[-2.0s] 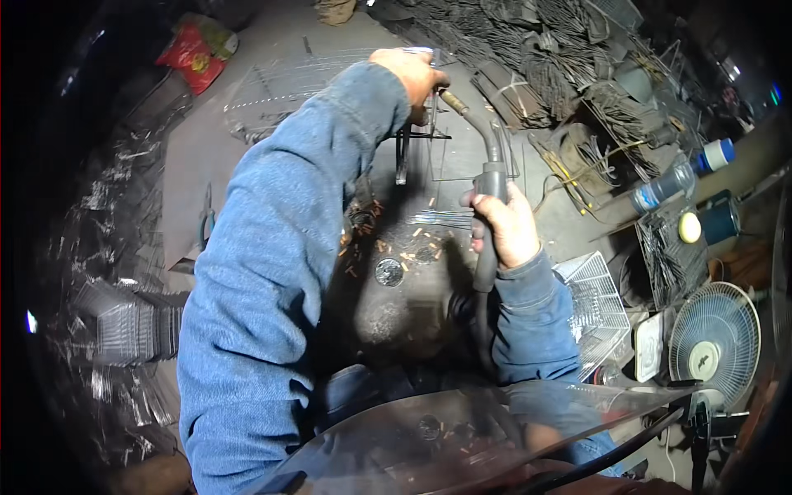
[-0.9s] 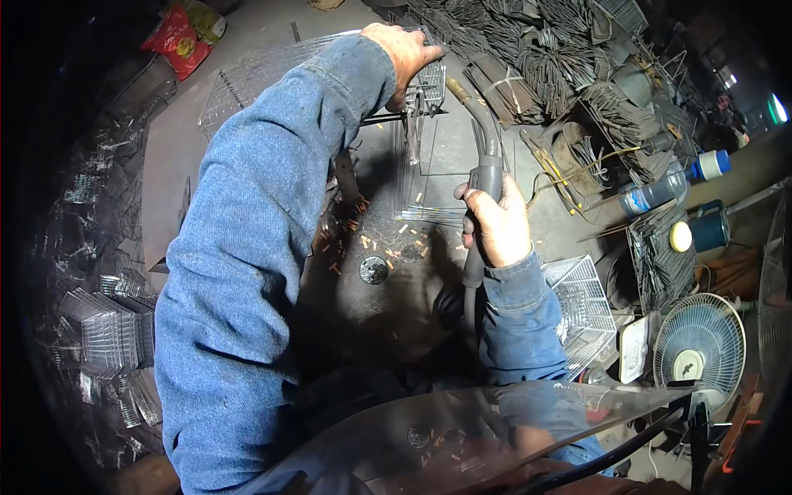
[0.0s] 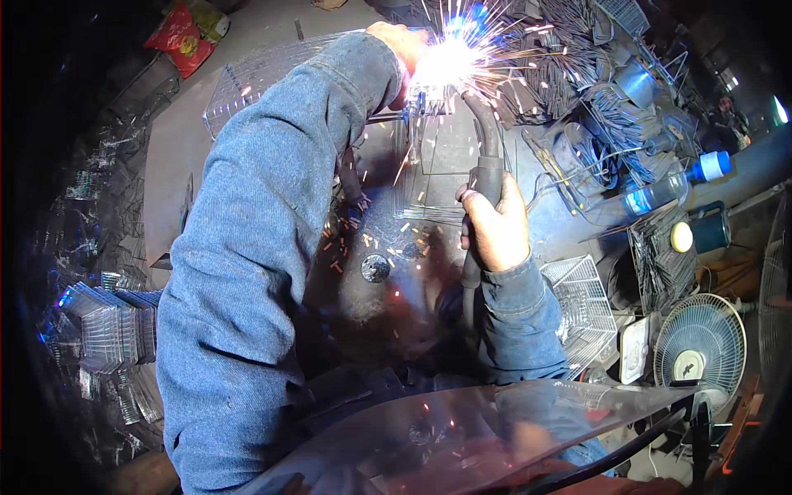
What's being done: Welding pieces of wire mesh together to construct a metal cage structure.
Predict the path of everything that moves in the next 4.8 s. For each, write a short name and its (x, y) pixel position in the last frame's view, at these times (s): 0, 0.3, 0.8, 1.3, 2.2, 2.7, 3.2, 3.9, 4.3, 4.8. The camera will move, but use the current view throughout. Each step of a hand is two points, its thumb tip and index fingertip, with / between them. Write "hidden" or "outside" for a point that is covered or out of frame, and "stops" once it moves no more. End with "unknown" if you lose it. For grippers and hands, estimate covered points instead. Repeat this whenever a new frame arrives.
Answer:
welding torch: (489, 176) (492, 179) (492, 199) (491, 200) (464, 200) (449, 199) (449, 202) (422, 315) hidden hidden
long wire mesh basket: (309, 74) (308, 73) (308, 73) (310, 76) (327, 85) outside hidden hidden hidden hidden
long wire mesh basket: hidden hidden hidden hidden hidden hidden hidden (97, 310) (55, 337) (88, 221)
left hand: (388, 101)/(424, 63) (389, 96)/(436, 60) (386, 99)/(440, 51) (390, 105)/(448, 52) (332, 105)/(328, 58) outside unknown
right hand: (470, 193)/(476, 183) (474, 195)/(479, 186) (475, 216)/(479, 206) (476, 216)/(480, 207) (464, 210)/(463, 203) (453, 196)/(449, 194) (454, 188)/(451, 183) (445, 310)/(442, 303) (437, 311)/(433, 292) (474, 243)/(448, 210)

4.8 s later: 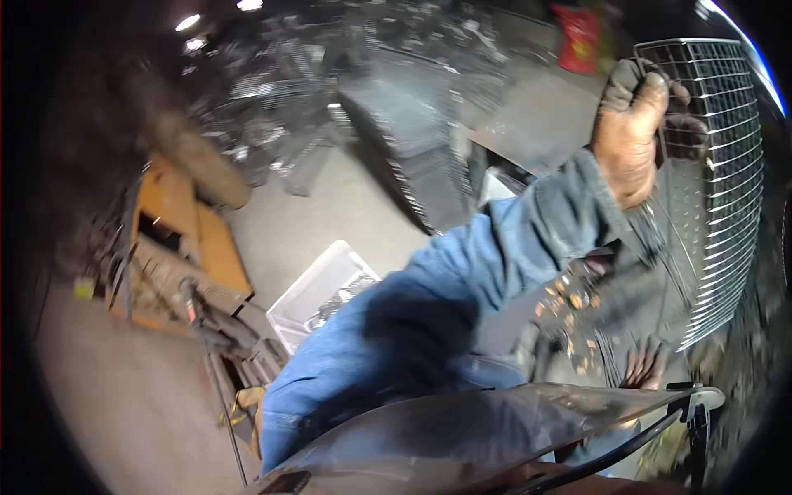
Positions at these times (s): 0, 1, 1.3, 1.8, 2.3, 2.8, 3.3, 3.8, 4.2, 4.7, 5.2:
long wire mesh basket: (708, 186) (695, 216) (695, 232) (697, 224) stops
small wire mesh end panel: hidden hidden hidden hidden hidden hidden (354, 314) (380, 242) (528, 228) (588, 258) (660, 285)
left hand: (658, 79)/(674, 86) (667, 159)/(655, 160) (647, 190)/(640, 193) (653, 250)/(640, 249) (374, 307)/(372, 302) (383, 338)/(375, 331) (365, 307)/(364, 298) (365, 252)/(364, 211) (500, 228)/(505, 174) (575, 254)/(584, 229) (678, 262)/(697, 238)
right hand: (653, 391)/(656, 363) (745, 279)/(736, 287) (742, 288)/(735, 299) (646, 277)/(653, 275) (676, 303)/(684, 302) (686, 301)/(695, 304) (683, 299)/(687, 301) (689, 310)/(697, 310) (639, 311)/(647, 297) (592, 293)/(587, 288) (670, 302)/(671, 299)

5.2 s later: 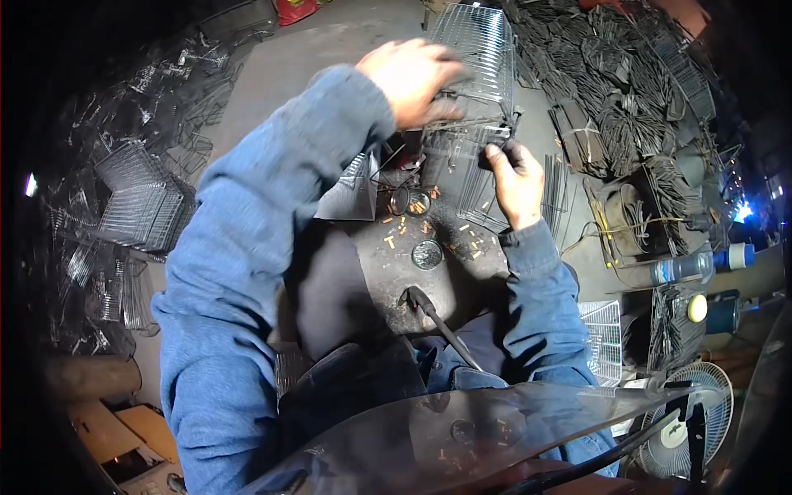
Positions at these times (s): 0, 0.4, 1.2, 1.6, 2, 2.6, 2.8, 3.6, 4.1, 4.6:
welding torch: (422, 303) (422, 303) (422, 303) (422, 303) (422, 303) (494, 282) (586, 234) (551, 232) stops
long wire mesh basket: (474, 59) (468, 75) (470, 74) (468, 74) (466, 70) (467, 66) (465, 67) (466, 70) (467, 69) (466, 63)
small wire mesh end panel: (468, 146) (466, 138) (464, 134) (463, 137) (467, 135) (463, 134) (459, 134) stops
left hand: (461, 114)/(469, 72) (475, 135)/(493, 89) (470, 135)/(486, 84) (469, 133)/(485, 86) (468, 130)/(483, 86) (456, 127)/(472, 83) (461, 126)/(478, 83) (455, 123)/(474, 83) (459, 127)/(468, 83) (455, 121)/(475, 84)
right hand: (492, 153)/(493, 148) (479, 157)/(481, 160) (474, 156)/(478, 157) (474, 158)/(478, 157) (462, 195)/(474, 195) (492, 304)/(490, 265) (575, 266)/(570, 236) (545, 253)/(540, 244) (544, 251)/(536, 234) (536, 255)/(533, 229)

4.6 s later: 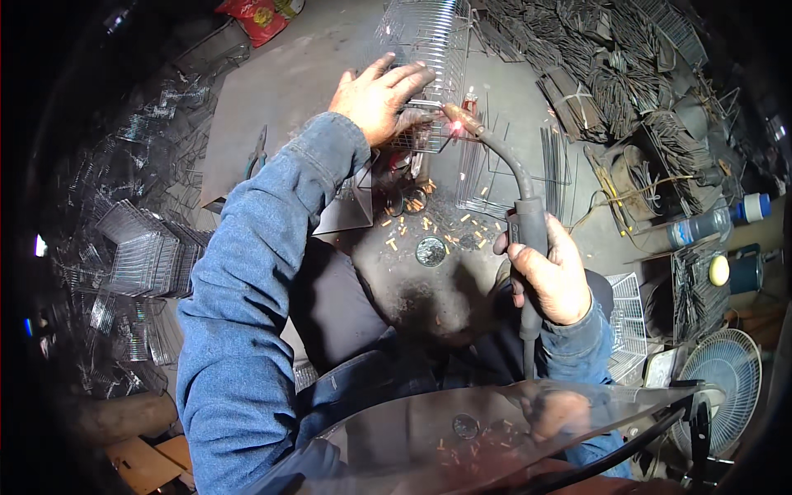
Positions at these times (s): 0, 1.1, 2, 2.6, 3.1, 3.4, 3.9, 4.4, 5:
welding torch: (530, 218) (587, 185) (546, 147) (542, 155) (549, 157) (513, 173) (468, 165) (487, 155) (530, 180)
long wire mesh basket: (423, 52) (423, 48) (403, 43) (397, 43) (396, 43) (409, 49) (417, 54) (408, 54) (404, 55)
small wire mesh end panel: (421, 129) (454, 125) (504, 76) (497, 79) (502, 75) (499, 89) (505, 93) (512, 82) (507, 76)
rotating metal rod jig: (418, 93) (430, 89) (472, 91) (464, 96) (464, 96) (453, 100) (411, 82) (402, 83) (387, 87)
left hand: (418, 117)/(430, 73) (448, 133)/(455, 66) (488, 79)/(514, 48) (482, 65)/(497, 44) (482, 77)/(497, 36) (473, 89)/(505, 45) (461, 102)/(509, 60) (492, 85)/(507, 47) (494, 77)/(503, 38)
right hand: (519, 251)/(516, 221) (581, 203)/(571, 190) (544, 156)/(536, 150) (541, 160)/(533, 161) (548, 168)/(542, 160) (523, 167)/(512, 166) (490, 135)/(477, 133) (500, 148)/(506, 150) (524, 188)/(520, 188)

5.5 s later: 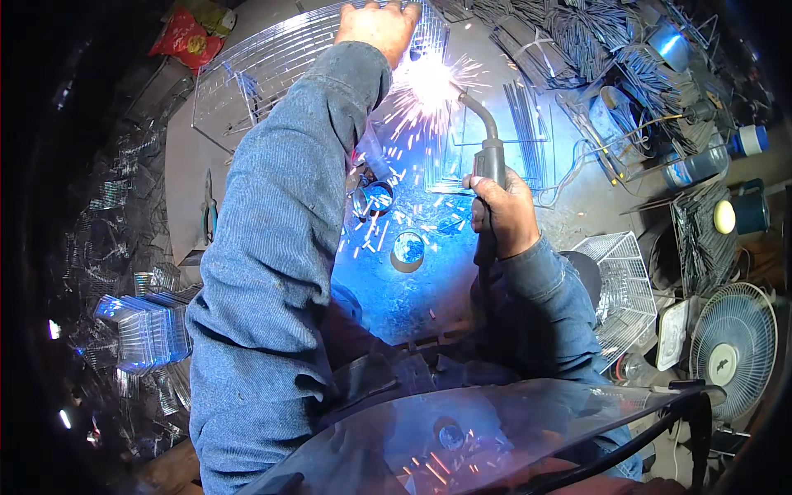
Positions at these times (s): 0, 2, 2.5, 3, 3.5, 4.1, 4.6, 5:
welding torch: (491, 158) (417, 289) stops
long wire mesh basket: (309, 59) (305, 68) (302, 68) (302, 68) (302, 68) (310, 78) (320, 77) (312, 87)
small wire mesh end panel: (433, 43) (365, 6) (333, 15) (261, 46) hidden hidden hidden hidden
small wire mesh end panel: hidden (582, 305) (603, 214) (308, 215) (323, 153) (342, 158) (359, 151) (332, 164)
rotating metal rod jig: (297, 89) (297, 89) (297, 89) (297, 89) (297, 89) (324, 109) (327, 111) (313, 125)
left hand: (389, 28)/(416, 3) (274, 59)/(265, 53) (362, 177)/(376, 122) (257, 234)/(253, 220) (261, 164)/(242, 117) (289, 178)/(280, 128) (366, 154)/(356, 82) (334, 156)/(323, 92)
right hand: (481, 178)/(476, 180) (571, 321)/(582, 325) (654, 261)/(662, 223) (381, 227)/(382, 200) (390, 144)/(399, 137) (406, 144)/(410, 140) (400, 151)/(406, 146) (406, 170)/(410, 161)

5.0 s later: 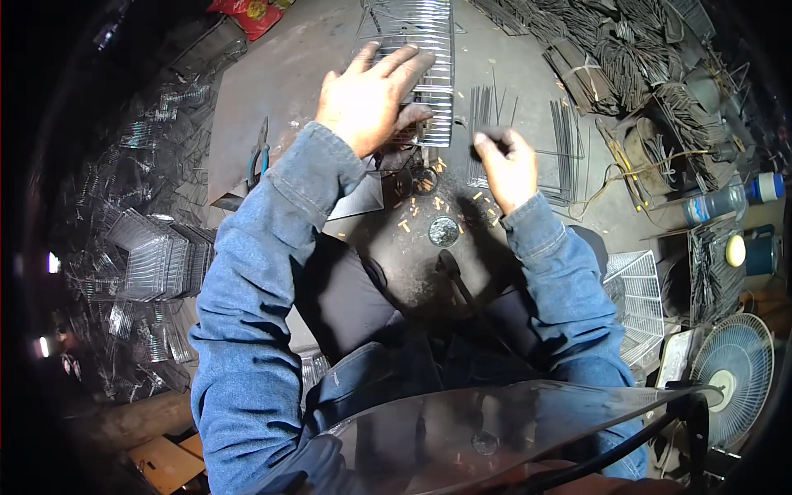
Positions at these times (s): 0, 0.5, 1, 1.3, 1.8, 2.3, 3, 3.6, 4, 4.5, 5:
welding torch: (449, 266) (441, 243) (524, 216) (527, 221) (522, 224) (539, 226) (534, 216) (626, 162) (598, 164) (587, 171) (582, 165)
long wire mesh basket: (408, 52) (414, 55) (412, 61) (413, 63) (410, 61) (416, 52) (414, 45) (431, 43) (414, 31) (403, 32) (405, 32)
small wire mesh end panel: (421, 118) (413, 121) (412, 120) (412, 120) (411, 119) (407, 119) (406, 119) (484, 102) (520, 70) (522, 53) hidden
rotating metal rod jig: (402, 84) (406, 85) (412, 90) (412, 90) (412, 90) (412, 90) (430, 95) (445, 98) (475, 94) (483, 85) (483, 85)
left hand: (423, 111)/(429, 54) (407, 111)/(415, 57) (401, 108)/(414, 55) (400, 109)/(414, 57) (402, 110)/(416, 54) (405, 117)/(412, 56) (398, 116)/(402, 63) (436, 129)/(486, 53) (487, 85)/(548, 43) (513, 72)/(541, 33) (537, 64)/(547, 48)
right hand: (477, 143)/(480, 138) (442, 259)/(439, 251) (519, 236)/(505, 233) (521, 249)/(506, 249) (514, 251)/(503, 236) (524, 257)/(518, 233) (522, 250)/(510, 223) (620, 170)/(603, 157) (586, 180)/(580, 172) (566, 185)/(565, 178) (563, 182)/(564, 172)

